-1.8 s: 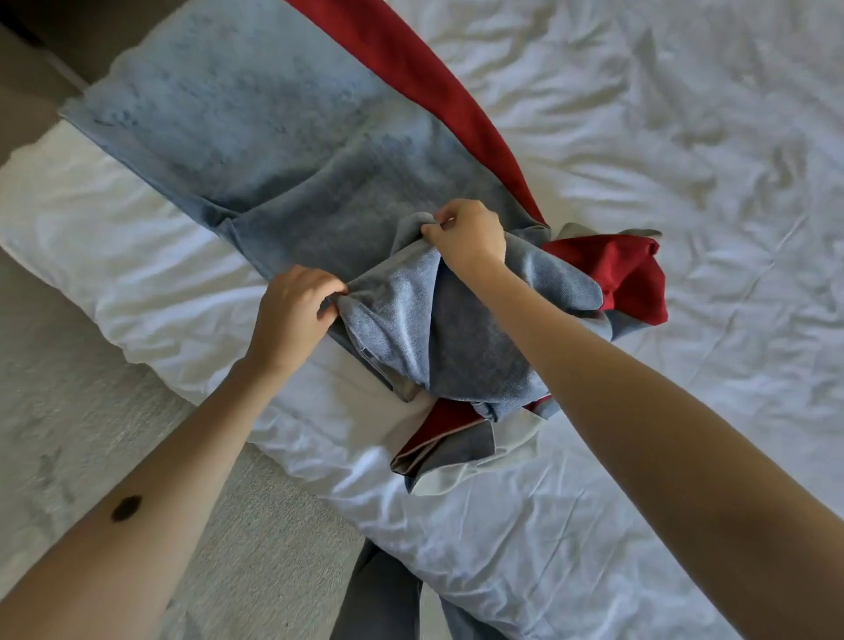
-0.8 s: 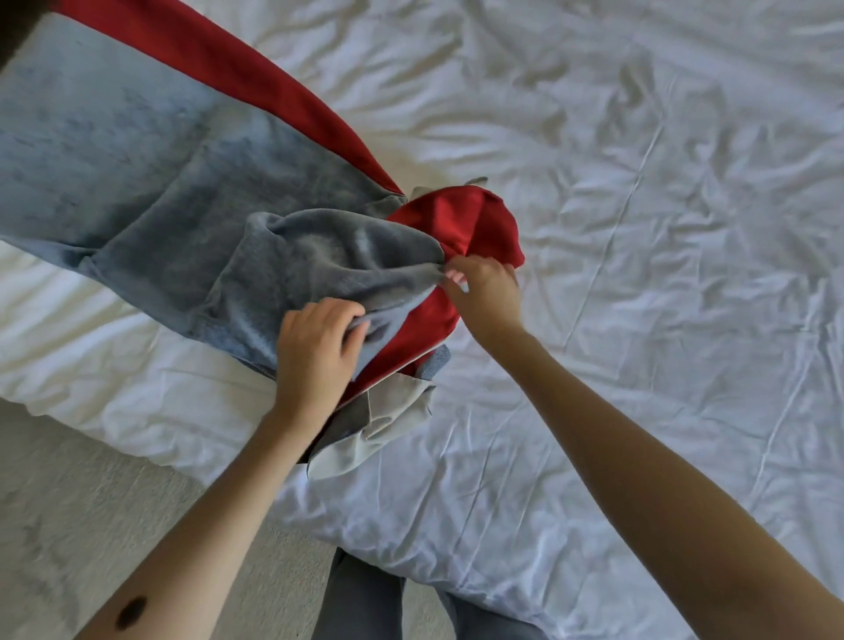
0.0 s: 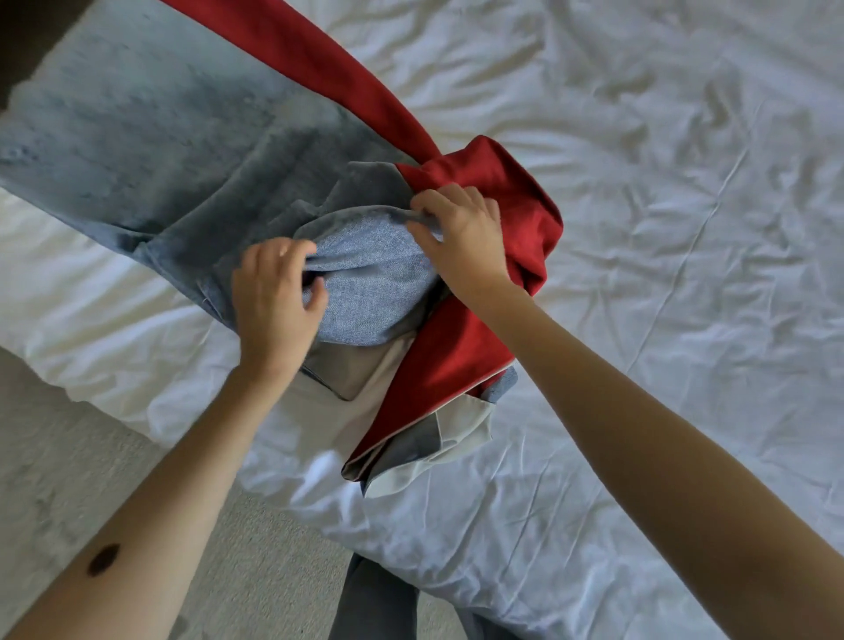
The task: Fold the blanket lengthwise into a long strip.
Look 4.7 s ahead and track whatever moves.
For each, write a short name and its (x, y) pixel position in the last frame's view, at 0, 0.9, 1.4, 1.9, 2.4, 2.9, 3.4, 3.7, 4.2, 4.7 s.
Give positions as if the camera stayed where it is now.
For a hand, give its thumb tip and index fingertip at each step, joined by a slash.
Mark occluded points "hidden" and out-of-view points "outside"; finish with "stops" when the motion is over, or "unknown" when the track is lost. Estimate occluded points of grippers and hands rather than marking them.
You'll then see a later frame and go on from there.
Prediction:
gray-blue blanket with red stripe: (290, 198) (351, 221) (524, 301) (585, 334) (765, 391) (703, 366) (742, 351) (646, 341) (715, 381) (692, 401)
left hand: (312, 278)/(307, 256) (523, 411)/(514, 418) (713, 373)/(707, 381) (749, 321)/(765, 326) outside (817, 273)/(818, 274) (829, 457)/(821, 436) (710, 542)/(709, 515) (837, 609)/(838, 617) outside
right hand: (412, 220)/(414, 209) (533, 411)/(518, 416) (642, 489)/(642, 475) (764, 426)/(756, 419) outside outside outside (787, 474)/(762, 477) outside outside

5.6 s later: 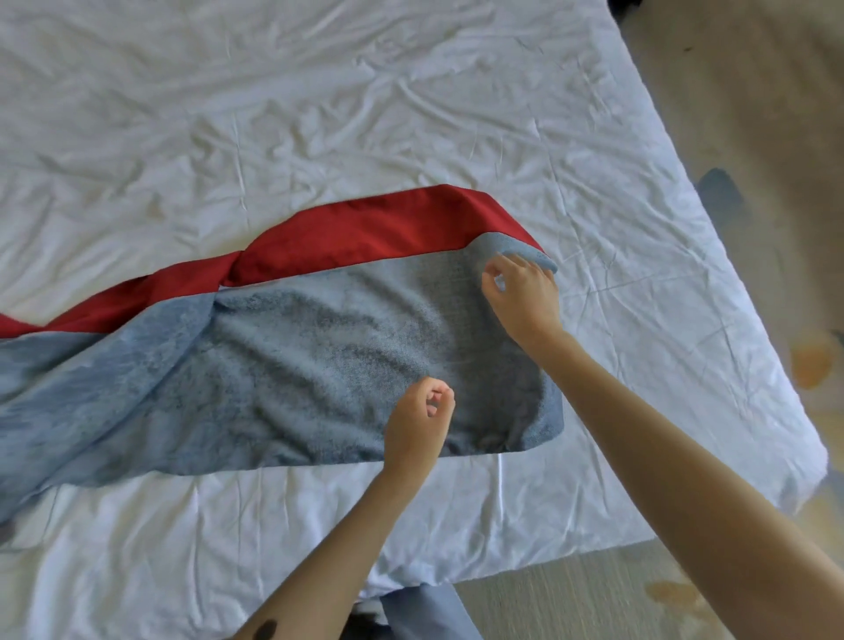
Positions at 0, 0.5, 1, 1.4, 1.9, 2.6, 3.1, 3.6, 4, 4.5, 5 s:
gray-blue blanket with red stripe: (277, 350) (271, 345) (271, 345) (271, 345) (271, 345) (271, 345) (367, 349) (384, 338) (430, 321) (528, 334) (577, 327)
left hand: (446, 389)/(453, 394) (487, 499)/(490, 495) (553, 518)/(547, 513) (643, 491)/(627, 484) (783, 471)/(765, 468) (587, 341)/(569, 346) (521, 350)/(501, 357) (571, 344)/(569, 349) (646, 363)/(639, 362) (776, 384)/(764, 376) (808, 369)/(793, 359)
right hand: (491, 270)/(491, 277) (586, 352)/(579, 338) (660, 342)/(646, 331) (681, 298)/(659, 290) (763, 332)/(731, 326) (563, 256)/(540, 247) (512, 247)/(500, 244) (530, 214)/(518, 218) (604, 197)/(601, 197) (712, 219)/(700, 221) (738, 215)/(724, 218)

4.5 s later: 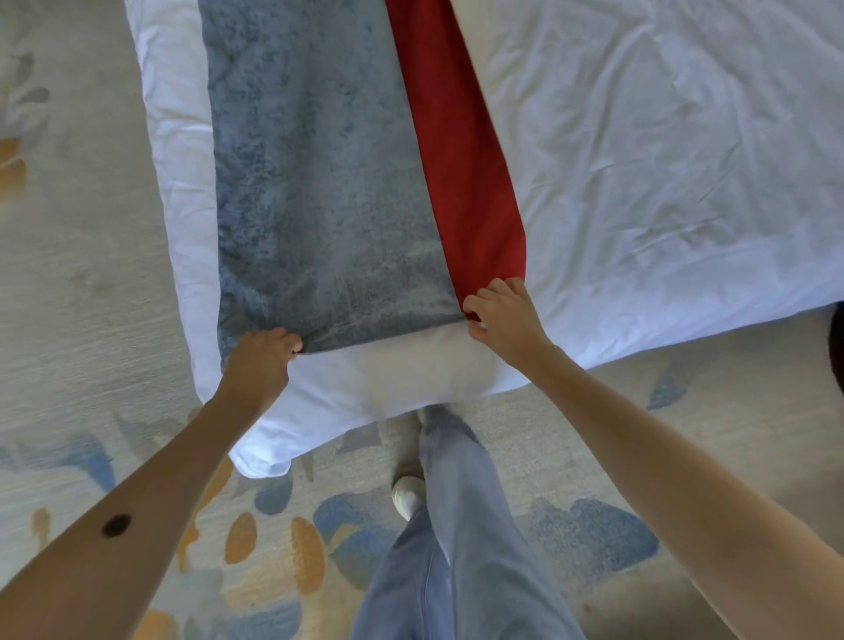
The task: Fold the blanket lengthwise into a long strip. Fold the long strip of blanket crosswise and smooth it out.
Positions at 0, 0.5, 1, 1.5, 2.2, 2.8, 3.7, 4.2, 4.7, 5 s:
gray-blue blanket with red stripe: (356, 172) (368, 221) (374, 269) (373, 259) (361, 218) (359, 219) (310, 56) stops
left hand: (282, 352)/(296, 354) (306, 407)/(322, 403) (318, 474)/(334, 465) (344, 487)/(347, 478) (241, 363)/(235, 359) (250, 378)/(245, 385) (246, 329)/(243, 325) (182, 120)/(191, 120) (243, 116)/(254, 137) (412, 154)/(416, 164)
right hand: (476, 318)/(477, 316) (491, 364)/(492, 359) (499, 424)/(501, 421) (500, 444)/(501, 435) (533, 267)/(538, 268) (541, 284)/(542, 289) (492, 228)/(502, 209) (366, 16)/(368, 3) (413, 33)/(417, 21) (537, 120)/(538, 115)

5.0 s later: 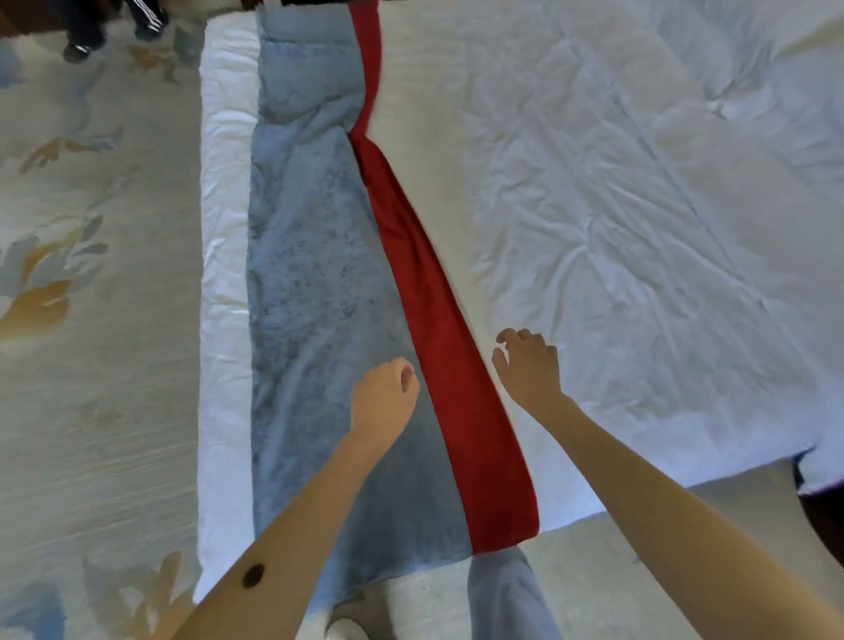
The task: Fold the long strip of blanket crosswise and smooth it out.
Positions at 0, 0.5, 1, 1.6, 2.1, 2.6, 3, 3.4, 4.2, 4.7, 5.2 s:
gray-blue blanket with red stripe: (350, 277) (350, 277) (380, 331) (389, 339) (386, 366) (385, 396) (387, 419) (390, 420) (403, 242) stops
left hand: (413, 371)/(416, 375) (483, 361)/(472, 369) (495, 369)/(489, 377) (508, 377)/(503, 389) (333, 482)/(319, 478) (284, 521)/(273, 528) (281, 547)/(269, 554) (282, 572)/(268, 579) (297, 488)/(288, 479) (60, 381)/(60, 366) outside/(10, 230)
right hand: (502, 345)/(503, 337) (495, 380)/(499, 384) (506, 389)/(503, 397) (526, 400)/(526, 402) (511, 390)/(520, 383) (534, 442)/(531, 443) (547, 467)/(541, 472) (552, 485)/(547, 490) (465, 413)/(468, 404) (237, 297)/(251, 298) (133, 199)/(155, 216)

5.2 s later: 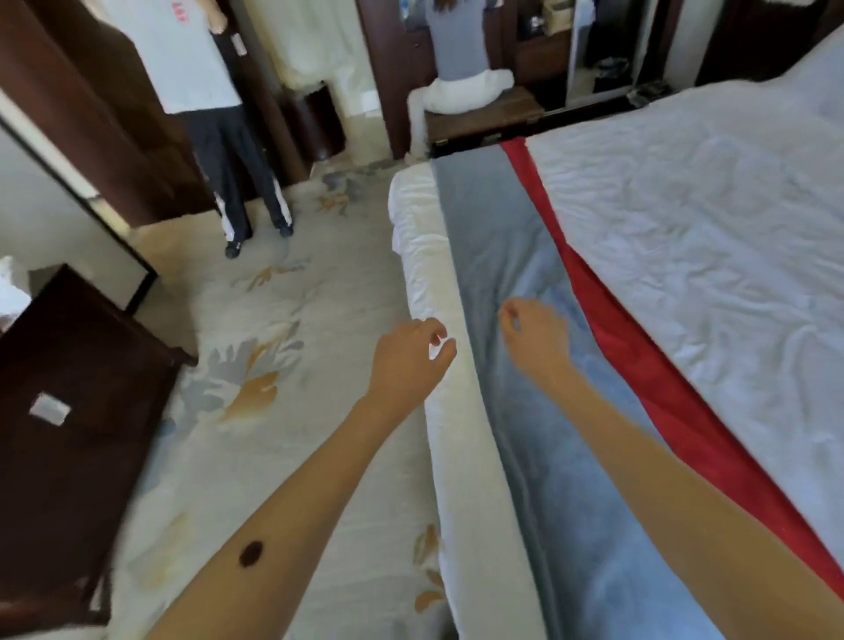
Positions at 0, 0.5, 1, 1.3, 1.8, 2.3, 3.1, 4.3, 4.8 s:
gray-blue blanket with red stripe: (567, 343) (567, 343) (567, 343) (567, 343) (567, 343) (567, 343) (500, 310) (512, 287) (515, 283)
left hand: (446, 333)/(440, 334) (366, 244)/(369, 249) (388, 191)/(387, 198) (445, 171)/(441, 177) (527, 203)/(524, 208) (573, 220)/(572, 227) (560, 231)/(562, 234) (569, 211)/(570, 212) (579, 208)/(578, 211)
right hand: (506, 309)/(508, 320) (449, 238)/(451, 250) (453, 209)/(454, 219) (500, 191)/(501, 200) (559, 231)/(557, 240) (582, 246)/(582, 250) (585, 246)/(584, 249) (608, 248)/(612, 253) (609, 252)/(611, 259)

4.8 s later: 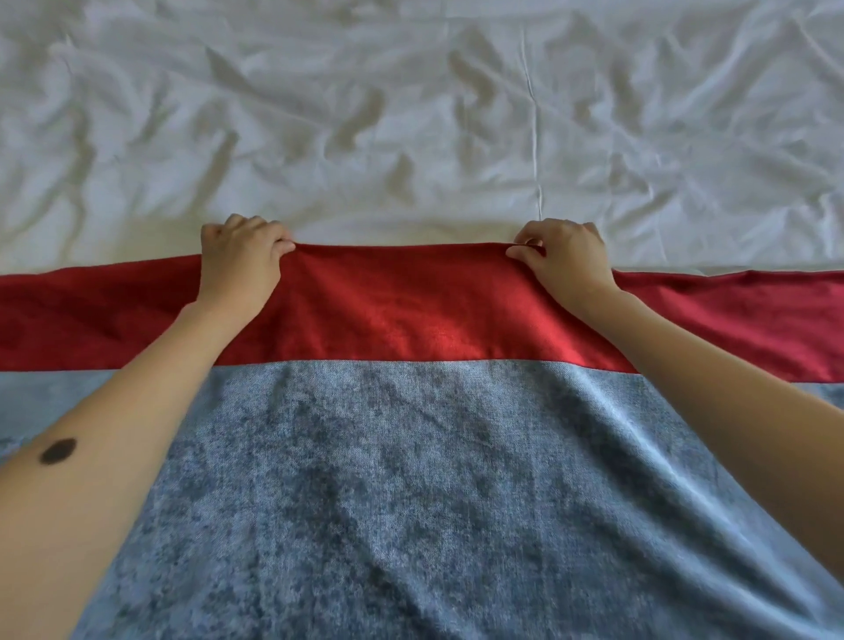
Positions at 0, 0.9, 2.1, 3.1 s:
gray-blue blanket with red stripe: (422, 442) (590, 448) (636, 486) (619, 488)
left hand: (285, 237)/(282, 240) (611, 270)/(604, 258) outside/(588, 614) outside
right hand: (508, 243)/(517, 243) (764, 265)/(756, 259) outside/(671, 629) outside

